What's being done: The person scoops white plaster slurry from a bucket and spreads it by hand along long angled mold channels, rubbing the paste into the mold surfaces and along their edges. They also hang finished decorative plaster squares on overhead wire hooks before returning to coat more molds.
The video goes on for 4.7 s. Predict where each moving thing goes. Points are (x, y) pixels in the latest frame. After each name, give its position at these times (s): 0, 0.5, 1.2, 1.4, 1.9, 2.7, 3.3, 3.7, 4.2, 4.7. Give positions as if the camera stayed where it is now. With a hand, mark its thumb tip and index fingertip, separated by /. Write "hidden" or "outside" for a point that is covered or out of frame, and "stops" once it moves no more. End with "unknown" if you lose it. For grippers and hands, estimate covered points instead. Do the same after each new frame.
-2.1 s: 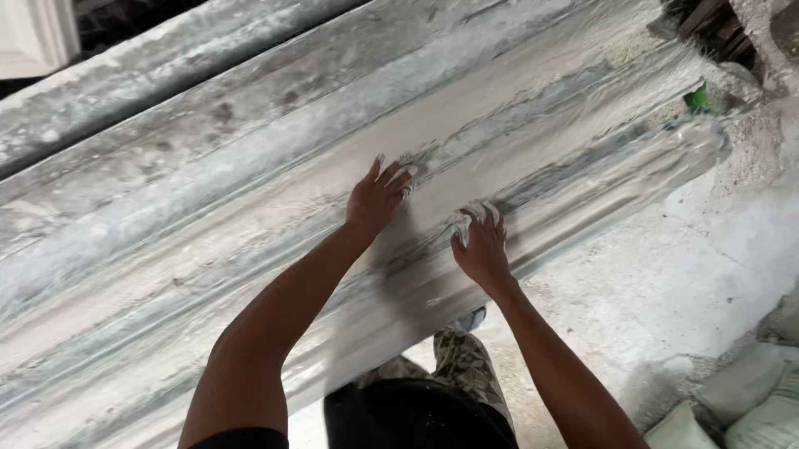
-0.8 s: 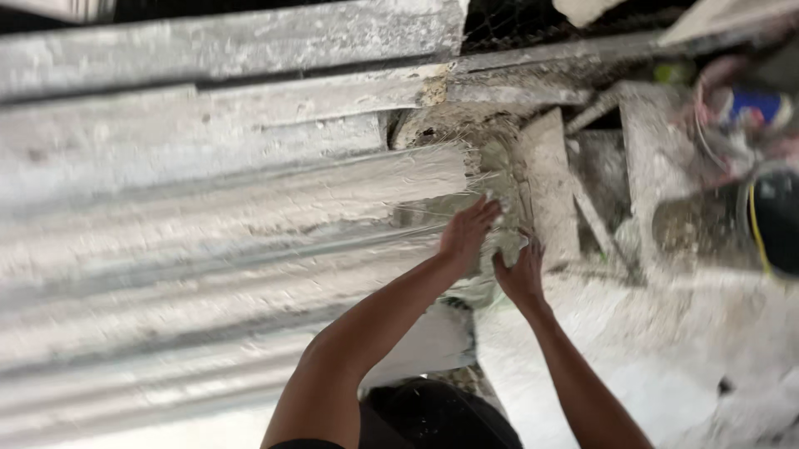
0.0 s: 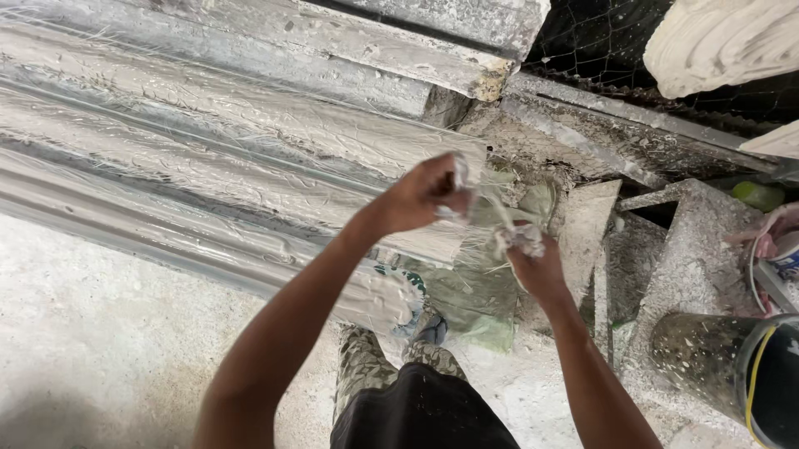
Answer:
plaster-soaked fibre clump: (514, 237) (467, 230) hidden hidden hidden hidden hidden hidden hidden hidden
left hand: (468, 191)/(466, 187) (381, 201)/(369, 198) (299, 194)/(298, 173) (367, 226)/(362, 208) (463, 268)/(465, 237) (437, 240)/(435, 239) (447, 263)/(438, 243) (449, 284)/(454, 271) (415, 271)/(398, 251) (327, 234)/(309, 220)
right hand: (505, 241)/(501, 232) (463, 238)/(464, 221) (390, 241)/(403, 218) (426, 254)/(437, 244) (483, 225)/(481, 232) (459, 257)/(455, 233) (462, 246)/(470, 229) (466, 247)/(481, 226) (433, 255)/(422, 221) (330, 217)/(314, 187)

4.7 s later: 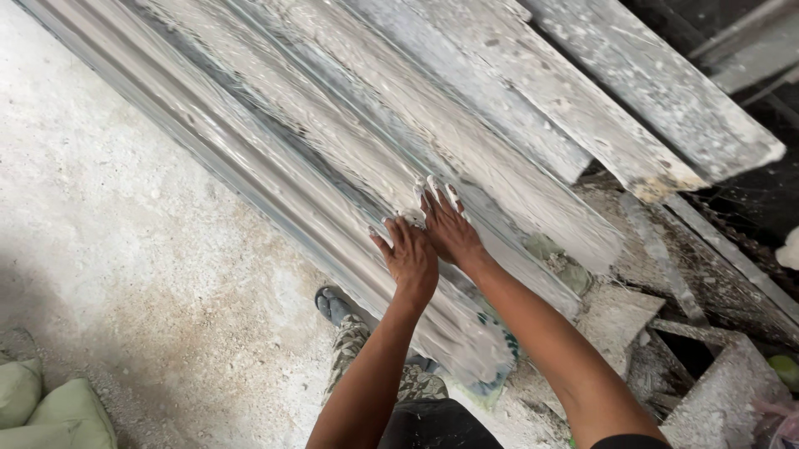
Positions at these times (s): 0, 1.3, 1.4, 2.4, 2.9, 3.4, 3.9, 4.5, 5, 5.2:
left hand: (420, 246)/(406, 224) (374, 215)/(363, 187) (373, 209)/(360, 184) (310, 161)/(299, 129) (233, 92)/(224, 72) (205, 69)/(208, 61) (165, 32)/(161, 24) outside outside outside
right hand: (424, 228)/(423, 194) (399, 213)/(403, 174) (388, 201)/(389, 164) (320, 137)/(323, 100) (238, 75)/(240, 42) (239, 70)/(243, 36) (188, 27)/outside outside outside outside

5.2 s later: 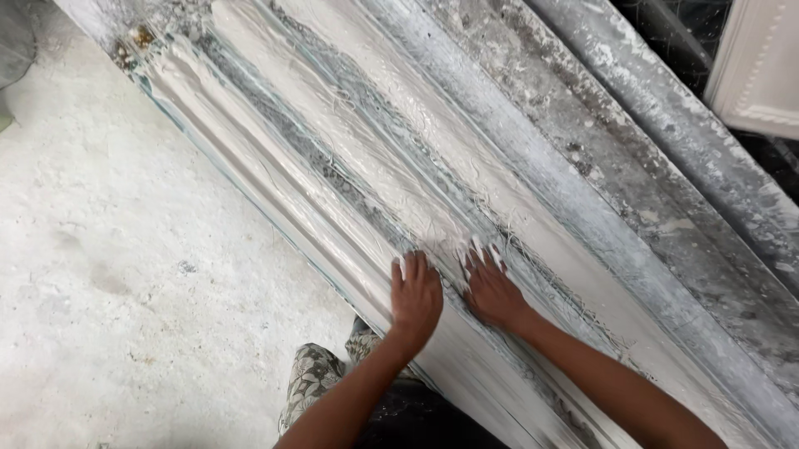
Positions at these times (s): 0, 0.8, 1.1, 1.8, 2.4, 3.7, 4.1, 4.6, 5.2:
left hand: (434, 288)/(426, 266) (314, 159)/(304, 136) (264, 113)/(258, 86) outside outside (447, 155)/(466, 164) (546, 242)/(562, 245) (633, 332)/(641, 336) outside
right hand: (463, 286)/(465, 250) (324, 136)/(324, 103) (276, 95)/(282, 65) (335, 85)/(339, 93) (437, 92)/(434, 104) (454, 217)/(490, 208) (537, 318)/(575, 318) outside outside

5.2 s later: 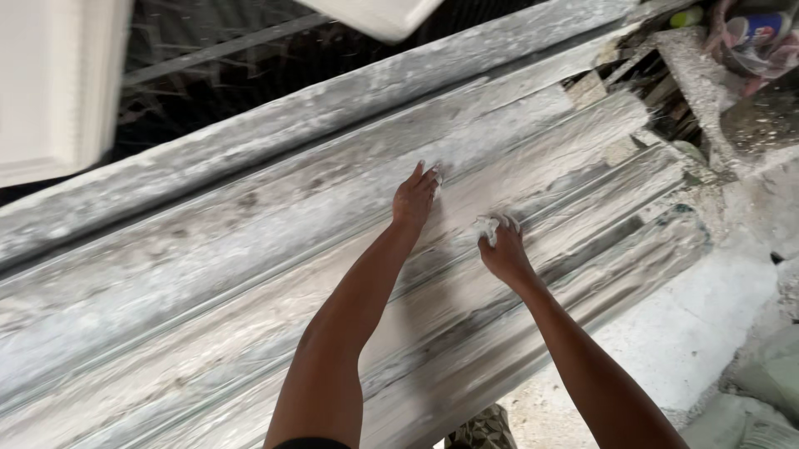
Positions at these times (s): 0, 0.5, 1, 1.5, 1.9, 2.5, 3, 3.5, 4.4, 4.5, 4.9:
plaster-soaked fibre clump: (494, 224) (607, 125) (614, 88) (581, 100) (612, 121) (594, 112) (572, 129) hidden hidden hidden hidden
left hand: (419, 204)/(437, 184) (512, 140)/(521, 122) (590, 115)/(602, 100) (619, 147)/(598, 115) (608, 135)/(598, 125) (584, 131)/(581, 132) (590, 144)/(572, 147) (609, 167)/(598, 174) (553, 174)/(530, 177) (544, 177)/(521, 179) (517, 194)/(493, 196)
right hand: (482, 236)/(482, 217) (599, 125)/(603, 113) (615, 103)/(611, 88) (584, 105)/(578, 104) (606, 130)/(598, 131) (600, 134)/(588, 115) (569, 135)/(558, 131) (584, 152)/(564, 132) (564, 156)/(540, 142) (549, 162)/(525, 151) (508, 182)/(484, 171)

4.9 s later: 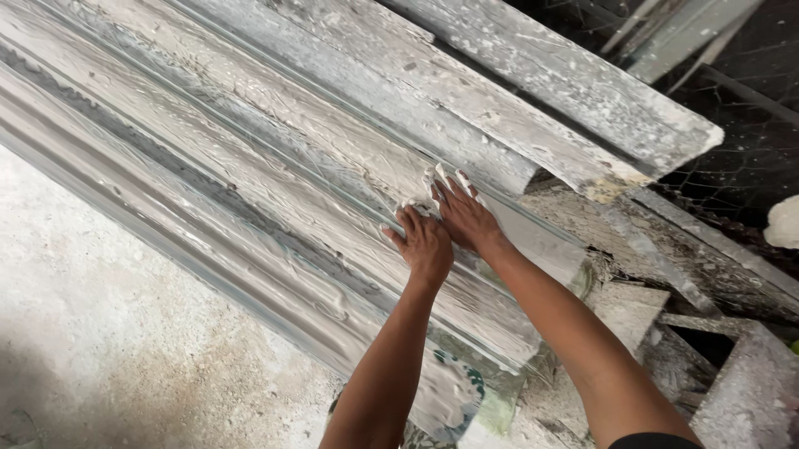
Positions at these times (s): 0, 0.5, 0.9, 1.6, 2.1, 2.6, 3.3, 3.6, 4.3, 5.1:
left hand: (435, 235)/(422, 216) (385, 202)/(374, 186) (347, 161)/(345, 170) (337, 177)/(337, 164) (330, 180)/(338, 175) (315, 182)/(309, 172) (210, 94)/(212, 99) (167, 55)/(175, 55) (207, 104)/(205, 99) outside/(64, 5)
right hand: (438, 216)/(434, 186) (384, 181)/(378, 147) (365, 161)/(368, 125) (379, 183)/(383, 153) (375, 182)/(379, 150) (334, 167)/(328, 133) (228, 92)/(229, 64) (234, 83)/(241, 56) (233, 99)/(239, 71) (94, 6)/outside

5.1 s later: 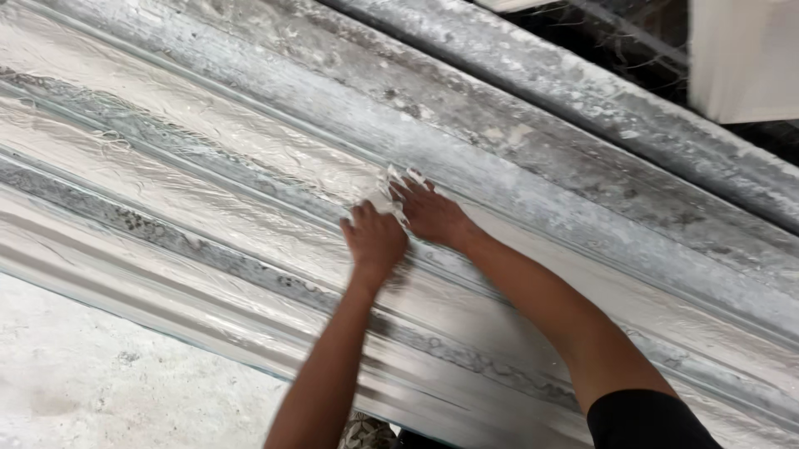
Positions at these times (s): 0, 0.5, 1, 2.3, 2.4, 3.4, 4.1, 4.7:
left hand: (390, 227)/(382, 227) (435, 253)/(428, 246) (352, 220)/(337, 210) (84, 90)/(101, 108) (138, 123)/(142, 130) outside (189, 185)/(179, 163) (411, 358)/(402, 342)
right hand: (404, 217)/(394, 189) (486, 259)/(478, 226) (351, 194)/(345, 163) (166, 109)/(160, 72) (196, 130)/(196, 96) (80, 75)/(95, 39) (345, 191)/(363, 160) (586, 281)/(598, 251)

